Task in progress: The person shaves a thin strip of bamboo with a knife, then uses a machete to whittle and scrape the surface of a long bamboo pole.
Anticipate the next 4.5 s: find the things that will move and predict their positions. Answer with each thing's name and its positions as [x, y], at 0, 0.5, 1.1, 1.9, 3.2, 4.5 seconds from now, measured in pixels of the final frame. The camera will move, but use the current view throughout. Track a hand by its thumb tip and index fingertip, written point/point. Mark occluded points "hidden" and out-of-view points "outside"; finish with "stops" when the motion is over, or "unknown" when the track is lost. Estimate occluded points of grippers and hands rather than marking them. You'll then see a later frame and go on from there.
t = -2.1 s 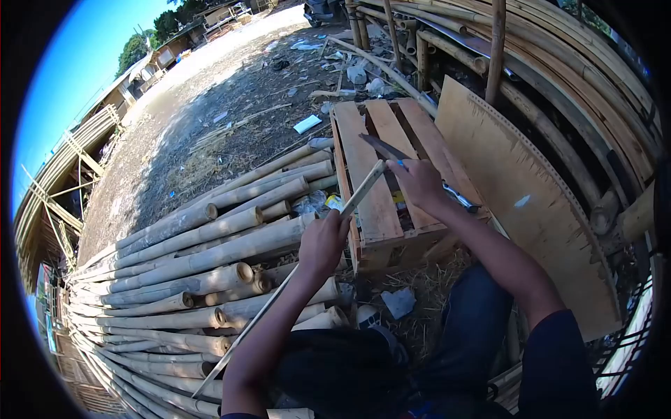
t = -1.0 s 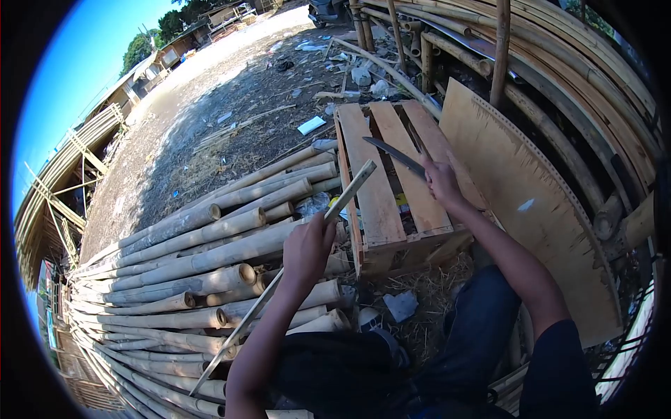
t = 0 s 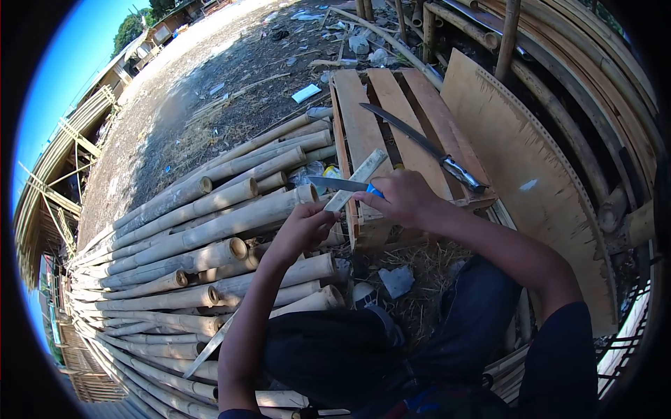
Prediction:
thin bamboo strip: [270, 268] [248, 294] [275, 269] [267, 270] [264, 266] [260, 275]
small blue-handled knife: [356, 186] [382, 147] [347, 186] [363, 162] [402, 126] [351, 181]
left hand: [337, 213]/[328, 227] [339, 195]/[334, 212] [324, 211]/[317, 224] [334, 206]/[321, 217] [331, 200]/[317, 211] [331, 207]/[320, 221]
right hand: [358, 195]/[388, 201] [384, 154]/[409, 165] [350, 195]/[379, 199] [365, 172]/[391, 187] [406, 132]/[413, 163] [355, 192]/[381, 199]

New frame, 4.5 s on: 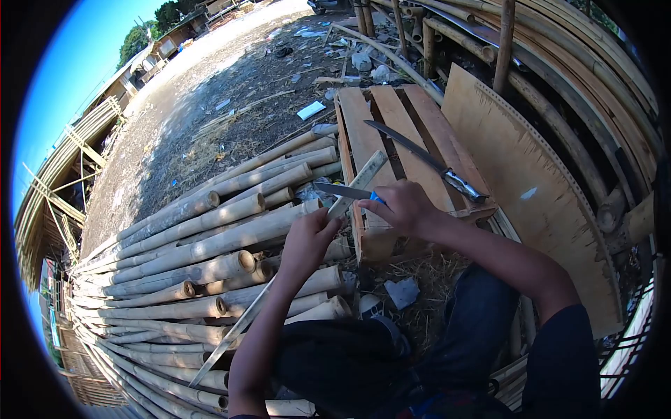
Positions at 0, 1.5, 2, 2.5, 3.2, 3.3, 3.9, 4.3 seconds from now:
thin bamboo strip: [272, 283] [280, 272] [270, 273] [266, 296] [263, 299] stops
small blue-handled knife: [359, 194] [373, 163] [408, 128] [422, 154] [428, 293] [403, 346] [408, 348] [426, 244]
left hand: [339, 219]/[329, 232] [335, 217]/[323, 220] [328, 214]/[317, 220] [336, 225]/[326, 229] [340, 218]/[328, 227] [343, 220]/[329, 228] [345, 225]/[326, 234] [345, 228]/[330, 237]
right hand: [362, 204]/[387, 211] [370, 175]/[391, 192] [412, 130]/[429, 160] [422, 177]/[435, 172] [413, 327]/[432, 322] [399, 372]/[412, 360] [400, 369]/[408, 366] [422, 237]/[426, 261]

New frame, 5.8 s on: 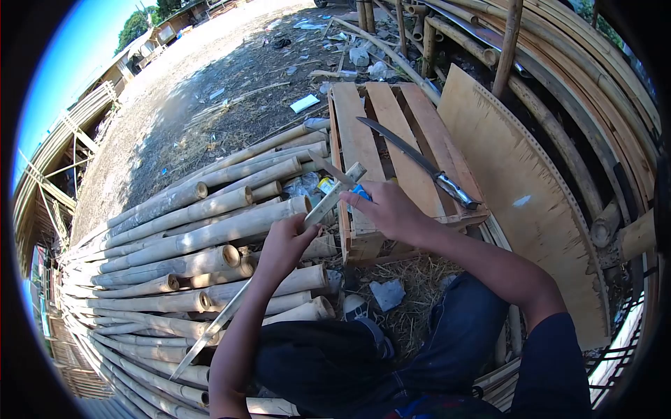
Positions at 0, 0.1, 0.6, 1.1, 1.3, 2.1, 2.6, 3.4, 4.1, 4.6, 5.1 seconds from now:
small blue-handled knife: [347, 181] [337, 198] [347, 174] [351, 170] [368, 155] [354, 177] [338, 180] [337, 192] [366, 158] [322, 207] [328, 201]
left hand: [318, 225]/[309, 232] [317, 224]/[310, 231] [311, 222]/[303, 231] [311, 222]/[301, 231] [306, 219]/[295, 230] [313, 225]/[307, 237] [310, 224]/[302, 238] [299, 221]/[295, 234] [307, 223]/[306, 234] [312, 221]/[311, 236] [313, 224]/[311, 236]
right hand: [345, 193]/[368, 208] [338, 209]/[361, 220] [347, 188]/[372, 203] [347, 190]/[372, 203] [368, 165]/[384, 190] [349, 192]/[371, 210] [336, 198]/[358, 208] [335, 203]/[360, 220] [364, 168]/[370, 194] [326, 223]/[349, 228] [330, 214]/[354, 219]

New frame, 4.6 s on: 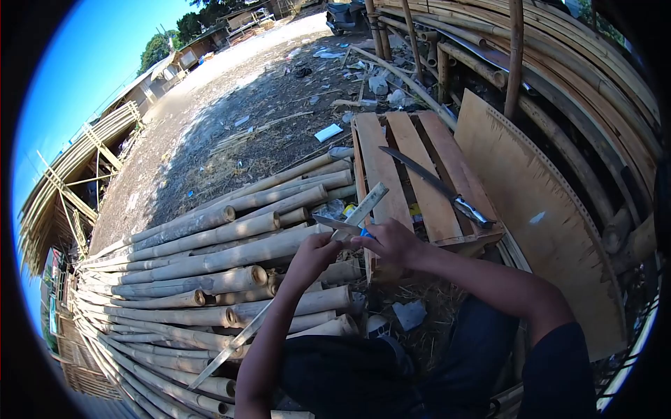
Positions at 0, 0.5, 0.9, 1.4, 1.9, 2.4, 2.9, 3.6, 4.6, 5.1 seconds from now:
thin bamboo strip: [269, 305] [272, 304] [271, 299] [282, 289] [281, 289] [282, 295] [284, 289] [275, 291] [283, 284] [272, 296]
small blue-handled knife: [350, 228] [356, 224] [405, 164] [357, 218] [352, 218] [356, 218] [374, 199] [355, 220] [358, 196] [395, 175]
left hand: [341, 241]/[340, 255] [342, 244]/[340, 255] [336, 243]/[332, 256] [341, 240]/[330, 246] [337, 242]/[327, 249] [339, 245]/[332, 251] [339, 240]/[330, 246] [334, 243]/[326, 251] [340, 240]/[331, 246] [331, 243]/[321, 252]
right hand: [354, 242]/[375, 247] [357, 234]/[379, 239] [408, 174]/[417, 200] [358, 227]/[374, 238] [352, 228]/[373, 239] [357, 228]/[380, 237] [371, 209]/[389, 222] [359, 231]/[380, 238] [355, 205]/[374, 218] [395, 183]/[408, 204]

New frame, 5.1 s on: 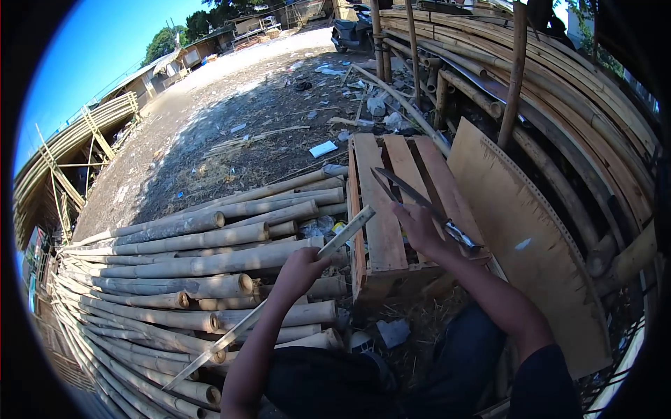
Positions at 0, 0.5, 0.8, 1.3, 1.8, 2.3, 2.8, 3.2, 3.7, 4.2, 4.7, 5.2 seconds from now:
thin bamboo strip: [263, 305] [253, 312] [252, 307] [254, 310] [259, 304] [263, 305] [271, 298] [273, 298] [271, 297] [270, 299] [274, 295] [264, 297]
small blue-handled knife: [392, 196] [367, 214] [364, 215] [386, 193] [363, 223] [366, 205] [350, 236] [362, 223] [344, 237] [356, 222] [357, 213] [397, 193]
left hand: [326, 257]/[315, 265] [325, 256]/[326, 266] [323, 251]/[322, 261] [326, 256]/[328, 263] [328, 248]/[325, 260] [332, 254]/[329, 267] [329, 257]/[320, 262] [331, 258]/[321, 261] [328, 256]/[319, 261] [328, 257]/[318, 262] [331, 250]/[322, 254] [324, 254]/[314, 257]
right hand: [392, 204]/[402, 224] [363, 228]/[379, 239] [360, 228]/[378, 237] [388, 203]/[398, 223] [363, 229]/[378, 241] [376, 222]/[387, 238] [353, 242]/[371, 257] [360, 230]/[373, 248] [346, 243]/[363, 259] [352, 238]/[370, 247] [354, 219]/[368, 237] [400, 195]/[405, 221]

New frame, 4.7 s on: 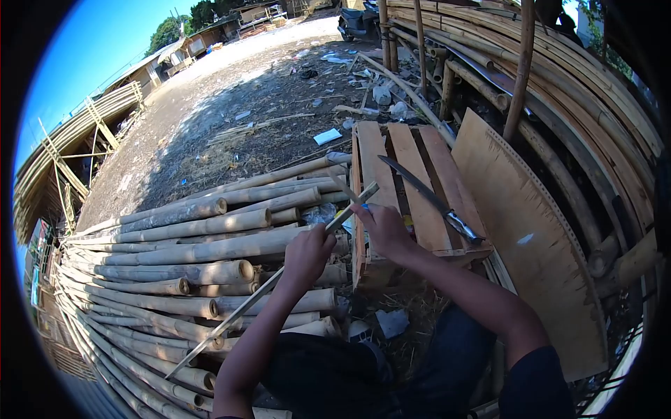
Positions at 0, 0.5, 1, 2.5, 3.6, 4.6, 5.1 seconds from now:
thin bamboo strip: [272, 281] [262, 283] [262, 288] [270, 288] [275, 288] [250, 306] [285, 293]
small blue-handled knife: [358, 200] [398, 180] [363, 206] [366, 200] [349, 219] [376, 213] [376, 198]
left hand: [330, 236]/[321, 241] [323, 240]/[313, 244] [330, 242]/[318, 249] [334, 244]/[322, 249] [340, 240]/[328, 246] [332, 248]/[325, 260] [332, 258]/[319, 267]
right hand: [354, 206]/[368, 224] [401, 183]/[406, 210] [362, 211]/[374, 228] [356, 223]/[375, 237] [368, 203]/[384, 224] [377, 216]/[394, 237] [377, 203]/[393, 226]

